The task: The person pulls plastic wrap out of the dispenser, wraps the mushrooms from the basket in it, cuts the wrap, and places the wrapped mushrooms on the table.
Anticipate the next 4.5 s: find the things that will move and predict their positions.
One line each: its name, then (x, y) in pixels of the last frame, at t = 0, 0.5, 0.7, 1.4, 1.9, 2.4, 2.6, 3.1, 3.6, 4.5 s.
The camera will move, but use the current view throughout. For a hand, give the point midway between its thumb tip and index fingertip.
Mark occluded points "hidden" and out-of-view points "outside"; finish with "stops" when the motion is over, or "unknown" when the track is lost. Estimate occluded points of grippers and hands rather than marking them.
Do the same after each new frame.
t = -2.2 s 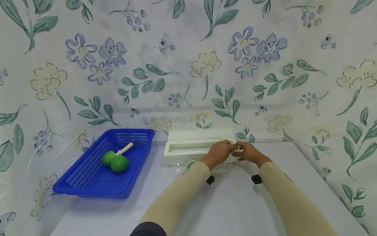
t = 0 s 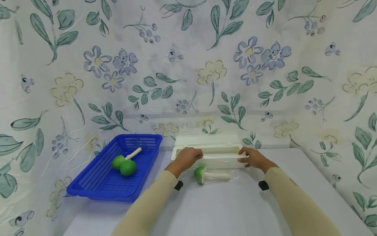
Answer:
clear plastic wrap sheet: (212, 169) (212, 169) (212, 169) (212, 169) (206, 171) (205, 171) (203, 177) (204, 176) (206, 174) (209, 173)
left hand: (194, 157) (180, 158) (175, 158) (170, 158) (172, 160) (176, 158) (178, 158) (190, 167) (194, 167) (187, 167)
right hand: (228, 158) (227, 158) (227, 158) (228, 158) (225, 157) (217, 160) (210, 166) (208, 171) (208, 173) (211, 172)

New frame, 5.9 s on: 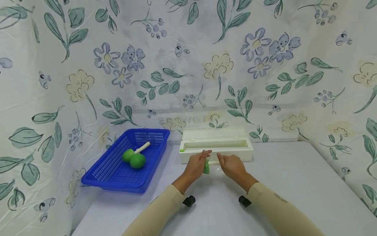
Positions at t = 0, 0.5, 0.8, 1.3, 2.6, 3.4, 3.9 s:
green-capped mushroom with white stem: (214, 164) (214, 161) (221, 161) (224, 162) (212, 168) (220, 173) (237, 172)
clear plastic wrap sheet: (214, 167) (214, 162) (221, 161) (222, 162) (212, 168) (219, 173) (235, 173)
left hand: (199, 150) (195, 147) (202, 151) (199, 150) (196, 152) (193, 159) (180, 158)
right hand: (208, 156) (217, 148) (232, 145) (242, 148) (205, 170) (218, 177) (235, 177)

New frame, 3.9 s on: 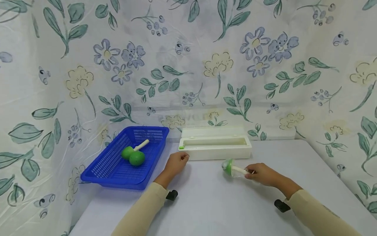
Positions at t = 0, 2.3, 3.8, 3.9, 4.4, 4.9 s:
green-capped mushroom with white stem: (236, 169) (322, 167) (318, 170) stops
clear plastic wrap sheet: (234, 170) (321, 166) (316, 168) stops
left hand: (180, 155) (171, 146) (185, 146) (185, 145) (184, 143) (182, 142)
right hand: (234, 174) (314, 168) (229, 144) (229, 144) stops

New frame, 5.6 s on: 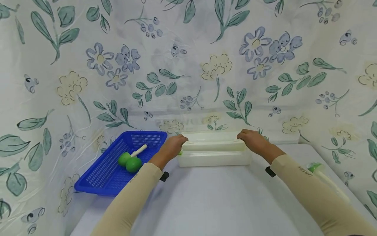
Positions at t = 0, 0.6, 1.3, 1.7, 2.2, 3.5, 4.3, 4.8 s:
clear plastic wrap sheet: (213, 143) (213, 136) (213, 130) (212, 125) (211, 120) (225, 145) (220, 196) (220, 196)
left hand: (177, 140) (174, 133) (170, 121) (167, 114) (163, 105) (174, 166) (174, 235) outside
right hand: (229, 139) (230, 128) (232, 114) (233, 105) (234, 94) (263, 131) (251, 235) outside

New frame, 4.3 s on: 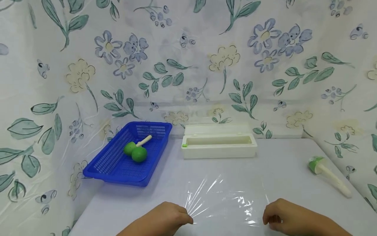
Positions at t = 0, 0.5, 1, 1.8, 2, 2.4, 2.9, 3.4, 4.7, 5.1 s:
green-capped mushroom with white stem: (137, 145) (137, 145) (137, 145) (137, 145) (137, 145) (137, 145) (137, 145) hidden (139, 135) (147, 131)
left hand: (181, 221) (183, 232) (184, 217) (177, 145) (177, 144) (176, 144) (172, 138) (149, 132) (134, 135) (143, 131)
right hand: (255, 223) (253, 231) unknown

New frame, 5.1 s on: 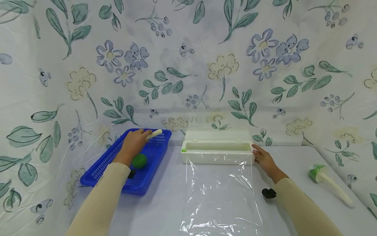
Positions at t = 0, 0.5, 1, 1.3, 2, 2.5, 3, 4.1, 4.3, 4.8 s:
green-capped mushroom with white stem: (147, 138) (162, 137) (174, 138) (185, 144) (203, 168) (218, 190) (222, 196) (224, 203) (222, 206) (226, 225)
left hand: (142, 137) (156, 137) (167, 137) (177, 143) (197, 168) (209, 188) (214, 195) (213, 196) (199, 201) (189, 235)
right hand: (242, 147) (242, 147) (242, 147) (242, 147) (242, 147) (242, 147) (242, 147) (243, 147) (243, 154) (235, 212)

